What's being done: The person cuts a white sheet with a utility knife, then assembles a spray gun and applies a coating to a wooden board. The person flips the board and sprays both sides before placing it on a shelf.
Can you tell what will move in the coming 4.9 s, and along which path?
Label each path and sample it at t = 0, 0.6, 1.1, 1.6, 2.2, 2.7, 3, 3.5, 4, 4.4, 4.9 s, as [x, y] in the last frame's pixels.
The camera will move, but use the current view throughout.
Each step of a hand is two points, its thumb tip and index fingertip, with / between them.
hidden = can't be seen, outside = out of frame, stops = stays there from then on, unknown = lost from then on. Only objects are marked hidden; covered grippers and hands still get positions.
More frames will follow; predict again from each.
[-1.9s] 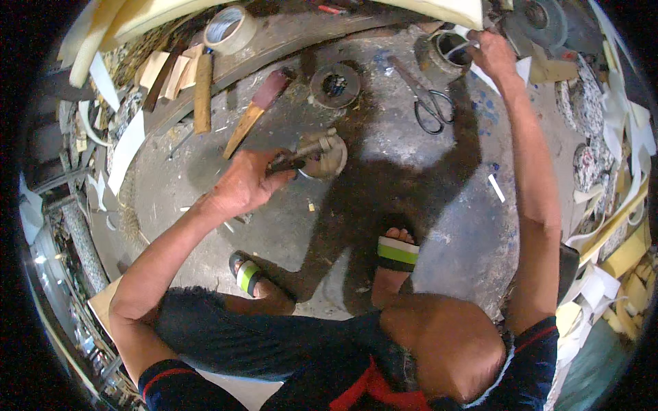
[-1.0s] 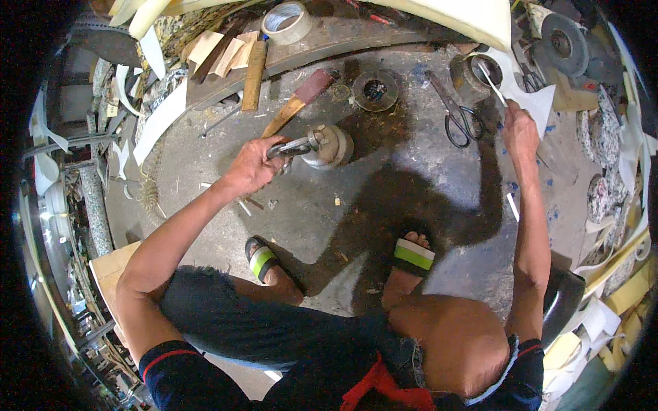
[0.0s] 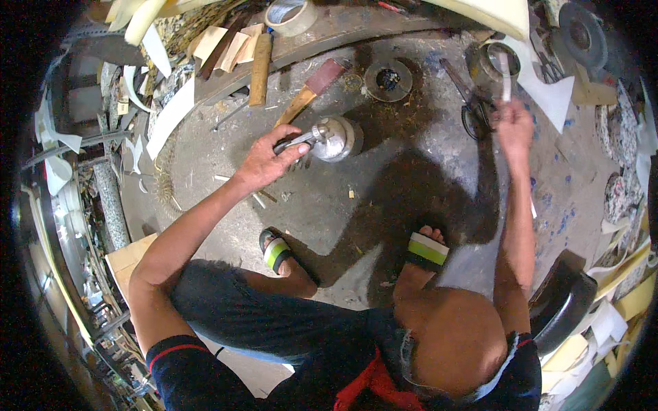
white toothbrush: [506, 87] [336, 147] [339, 150] [325, 130] [327, 133] [329, 156] [331, 157] [336, 142] [325, 127] [341, 137] [332, 136]
right hand: [495, 106]/[489, 103] [341, 156]/[334, 152] [339, 157]/[333, 154] [333, 152]/[325, 151] [333, 154]/[325, 155] [330, 161]/[321, 163] [332, 162]/[324, 164] [342, 150]/[337, 148] [339, 142]/[336, 136] [346, 150]/[341, 148] [339, 148]/[335, 146]

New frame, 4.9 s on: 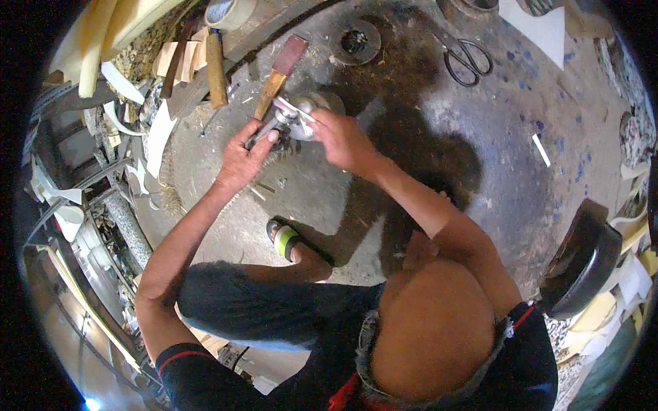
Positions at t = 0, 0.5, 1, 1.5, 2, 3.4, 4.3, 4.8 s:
white toothbrush: [304, 115] [327, 126] [310, 104] [310, 89] [315, 108] [320, 122] [315, 109] [342, 125]
coiled air hose: [168, 198] [168, 198] [251, 187] [251, 189] [240, 191] [251, 180] stops
right hand: [315, 126]/[311, 125] [336, 135]/[333, 124] [335, 123]/[313, 97] [331, 107]/[311, 86] [333, 127]/[318, 109] [325, 137]/[315, 113] [332, 125]/[317, 103] [356, 144]/[331, 120]

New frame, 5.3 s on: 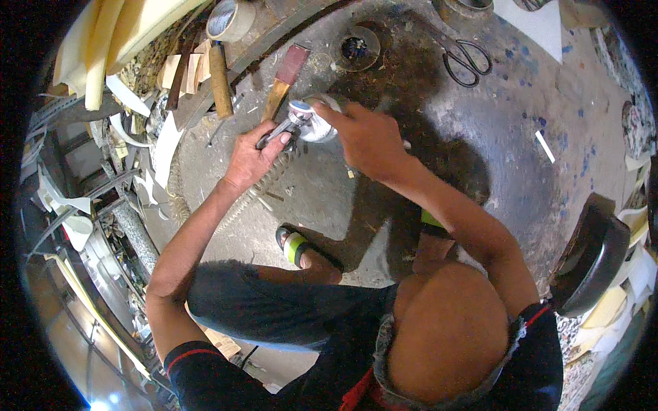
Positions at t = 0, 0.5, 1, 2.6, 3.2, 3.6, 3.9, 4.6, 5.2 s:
white toothbrush: [317, 113] [324, 127] [320, 126] [325, 132] [324, 122] [324, 125] [328, 114] [319, 111] [320, 106]
right hand: [342, 128]/[318, 105] [334, 144]/[321, 125] [327, 144]/[316, 127] [331, 144]/[321, 133] [326, 133]/[314, 128] [329, 137]/[316, 132] [350, 136]/[336, 116] [340, 126]/[323, 107] [342, 126]/[330, 109]

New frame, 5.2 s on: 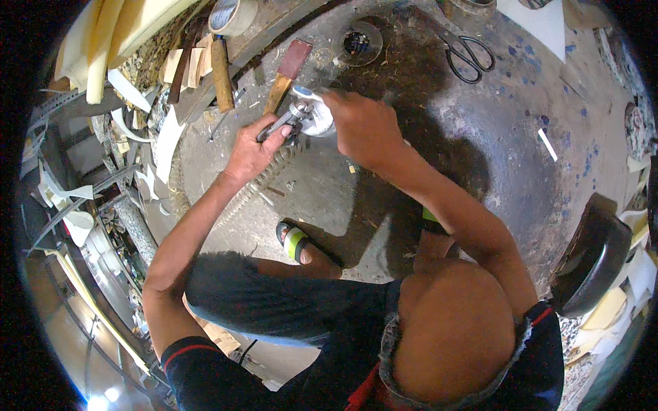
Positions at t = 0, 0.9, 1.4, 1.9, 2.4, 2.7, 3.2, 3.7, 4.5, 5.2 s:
white toothbrush: [322, 100] [319, 113] [327, 146] [344, 95] [340, 98] [346, 92] [326, 126] [364, 108] [343, 103] [340, 101]
right hand: [343, 120]/[331, 103] [321, 128]/[311, 125] [331, 152]/[323, 144] [364, 96]/[342, 87] [356, 98]/[343, 90] [355, 92]/[343, 84] [331, 133]/[323, 137] [373, 122]/[373, 116] [357, 120]/[349, 106] [358, 118]/[349, 103]

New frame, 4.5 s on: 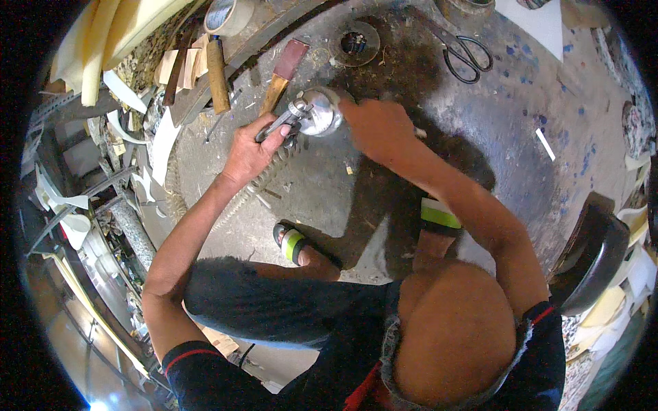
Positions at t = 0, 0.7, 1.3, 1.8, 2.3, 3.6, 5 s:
white toothbrush: [340, 104] [337, 102] [341, 90] [339, 91] [318, 111] [330, 101] [335, 117]
right hand: [355, 120]/[346, 106] [356, 119]/[346, 103] [349, 109]/[354, 103] [354, 103]/[347, 99] [329, 126]/[321, 128] [337, 112]/[339, 109] [350, 128]/[353, 127]

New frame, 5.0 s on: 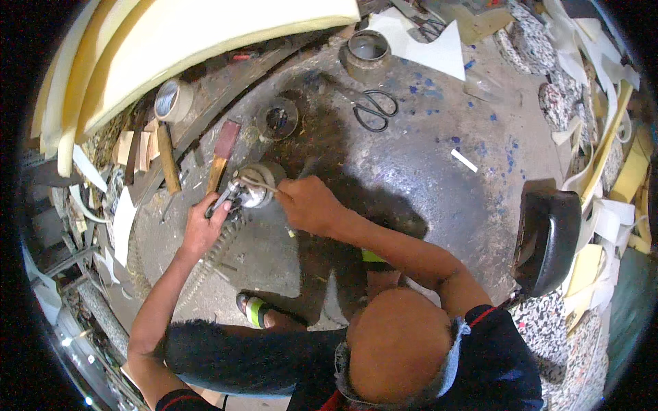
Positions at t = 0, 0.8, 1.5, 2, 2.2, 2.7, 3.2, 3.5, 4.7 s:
metal spray gun with cup: [250, 187] [253, 186] [253, 184] [252, 186] [252, 186] [250, 184] [245, 178] [240, 163] [76, 330]
white toothbrush: [269, 188] [378, 52] [378, 52] hidden hidden hidden hidden hidden hidden
clear plastic bottle: [484, 87] [448, 64] [403, 42] [378, 36] [373, 39] [375, 38] hidden hidden hidden
coiled air hose: [206, 265] [218, 253] [137, 274] [137, 274] [137, 274] [137, 274] [145, 273] [152, 272] [87, 352]
left hand: [227, 204]/[222, 204] [225, 205]/[220, 208] [230, 205]/[224, 201] [232, 207]/[228, 201] [233, 208]/[229, 202] [232, 214]/[227, 202] [246, 210]/[240, 185] [256, 172]/[253, 160] unknown
right hand: [282, 196]/[285, 195] [460, 67]/[470, 51] [426, 62]/[423, 28] [385, 32]/[378, 4] [385, 38]/[381, 7] [376, 30]/[380, 4] [388, 38]/[393, 20] [390, 46]/[396, 21] [94, 341]/[87, 320]

